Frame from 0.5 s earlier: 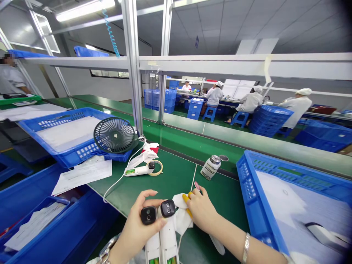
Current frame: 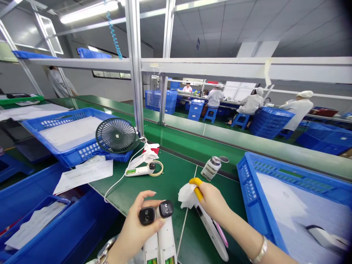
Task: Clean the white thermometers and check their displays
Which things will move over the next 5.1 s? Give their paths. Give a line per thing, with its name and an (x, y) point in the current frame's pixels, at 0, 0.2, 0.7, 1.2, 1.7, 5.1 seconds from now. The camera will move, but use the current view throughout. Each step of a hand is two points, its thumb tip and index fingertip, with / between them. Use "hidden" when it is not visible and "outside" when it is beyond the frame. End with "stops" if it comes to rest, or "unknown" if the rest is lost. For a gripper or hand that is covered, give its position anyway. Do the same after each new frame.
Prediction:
white thermometer with black tip: (150, 242) (153, 242) (159, 239) (162, 240) (163, 235) (166, 221)
white thermometer with black tip: (167, 238) (169, 238) (174, 235) (177, 238) (177, 234) (175, 212)
white cleaning cloth: (188, 196) (189, 194) (192, 195) (188, 206) (190, 212) hidden
left hand: (164, 217)/(153, 196) (167, 218)/(156, 196) (172, 213)/(163, 192) (176, 216)/(168, 193) (177, 220)/(172, 196) (176, 204)/(173, 187)
right hand: (198, 189)/(195, 193) (198, 189)/(190, 186) (194, 191)/(191, 180) (185, 202)/(180, 199) (188, 207)/(176, 205) unknown

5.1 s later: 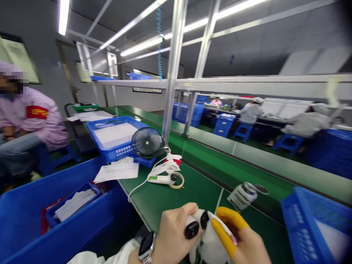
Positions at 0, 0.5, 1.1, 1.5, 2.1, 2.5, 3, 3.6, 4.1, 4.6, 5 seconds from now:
white thermometer with black tip: (187, 241) (195, 240) (193, 243) (188, 249) outside outside outside outside (170, 263) (171, 262) outside
white thermometer with black tip: (198, 235) (207, 239) (208, 248) (205, 254) outside outside outside outside outside outside outside
white cleaning cloth: hidden (220, 226) (218, 229) (218, 239) (218, 229) (217, 230) (218, 231) (218, 231) (220, 232) (229, 236) (223, 245)
left hand: (199, 226)/(197, 205) (205, 222)/(205, 204) (204, 228)/(202, 202) (202, 233)/(197, 200) (199, 248)/(186, 197) (198, 256)/(187, 201) (198, 253)/(188, 202) (195, 248)/(187, 202) (191, 239)/(188, 206) (192, 233)/(189, 209) (200, 237)/(192, 214)

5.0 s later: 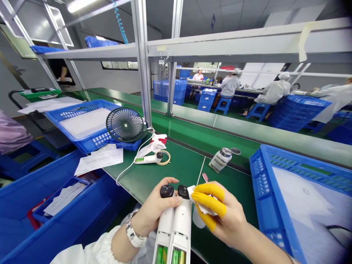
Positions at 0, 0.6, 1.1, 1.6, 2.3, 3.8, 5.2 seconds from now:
white thermometer with black tip: (182, 224) (178, 230) (178, 231) (176, 229) (181, 222) (180, 223) (184, 228)
white cleaning cloth: (201, 201) (200, 210) (203, 207) (207, 201) (202, 204) (200, 203) (202, 193)
left hand: (183, 199)/(176, 183) (180, 209)/(181, 185) (180, 209)/(183, 186) (178, 207)/(181, 184) (183, 206)/(179, 185) (180, 208)/(178, 184) (188, 212)/(178, 177)
right hand: (200, 202)/(191, 198) (202, 215)/(191, 211) (201, 211)/(192, 206) (205, 201)/(197, 198) (202, 210)/(191, 204) (204, 210)/(191, 205) (208, 198)/(201, 191)

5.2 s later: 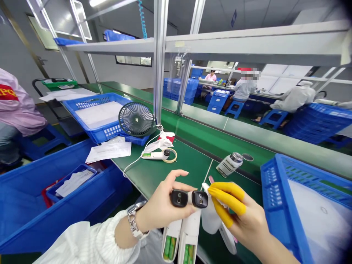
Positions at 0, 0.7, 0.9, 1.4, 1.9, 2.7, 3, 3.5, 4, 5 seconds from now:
white thermometer with black tip: (173, 226) (175, 229) (177, 232) (176, 234) (177, 236) (180, 239) (181, 239) (185, 242) (179, 244) (176, 234)
white thermometer with black tip: (191, 227) (190, 232) (192, 234) (193, 237) (193, 238) (196, 242) (196, 242) (205, 248) (201, 250) (191, 239)
white cleaning cloth: (212, 195) (201, 203) (207, 193) (209, 205) (205, 206) (207, 205) (208, 205) (215, 194) (210, 192) (202, 204)
left hand: (196, 212)/(187, 176) (196, 212)/(194, 182) (202, 214)/(195, 184) (200, 218)/(197, 184) (201, 218)/(199, 187) (201, 221)/(201, 186) (200, 222)/(201, 187) (211, 233)/(203, 184) (206, 237)/(199, 184) (195, 217)/(195, 178)
right hand: (218, 201)/(211, 194) (204, 207)/(193, 204) (210, 198)/(200, 194) (206, 207)/(199, 205) (205, 209)/(198, 213) (204, 208)/(199, 211) (205, 209)/(200, 213) (212, 192)/(210, 193) (209, 189)/(206, 191) (202, 212)/(196, 211)

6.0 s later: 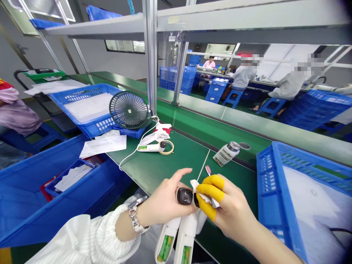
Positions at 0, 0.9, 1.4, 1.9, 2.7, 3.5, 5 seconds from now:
white thermometer with black tip: (172, 227) (171, 218) (172, 202) (178, 194) (177, 197) (177, 196) (183, 214)
white thermometer with black tip: (188, 230) (190, 222) (185, 201) (193, 193) (191, 195) (194, 194) (210, 218)
white cleaning cloth: (203, 194) (195, 183) stops
left hand: (197, 209)/(193, 171) (192, 199)/(182, 163) (185, 176)/(178, 165) (185, 177)/(194, 178) (186, 179)/(193, 179) (191, 195)/(189, 175) (191, 223)/(208, 196)
right hand: (201, 194)/(197, 195) (206, 180)/(201, 164) (172, 200)/(167, 191) (181, 190)/(175, 186) (183, 196)/(173, 186) (179, 207)/(172, 197) (187, 212)/(190, 219)

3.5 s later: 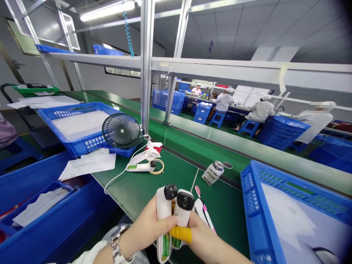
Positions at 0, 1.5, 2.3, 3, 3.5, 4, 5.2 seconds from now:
white thermometer with black tip: (164, 220) (171, 241) (169, 237) (175, 225) (173, 225) (167, 231) (166, 219)
white thermometer with black tip: (181, 216) (197, 243) (195, 239) (198, 220) (190, 220) (183, 227) (181, 219)
left hand: (178, 218)/(177, 196) (178, 251)/(193, 217) (178, 253)/(191, 216) (182, 242)/(184, 203) (177, 244)/(184, 216) (170, 221)/(173, 198) (169, 204)/(173, 192)
right hand: (166, 232)/(160, 222) (175, 239)/(178, 247) unknown

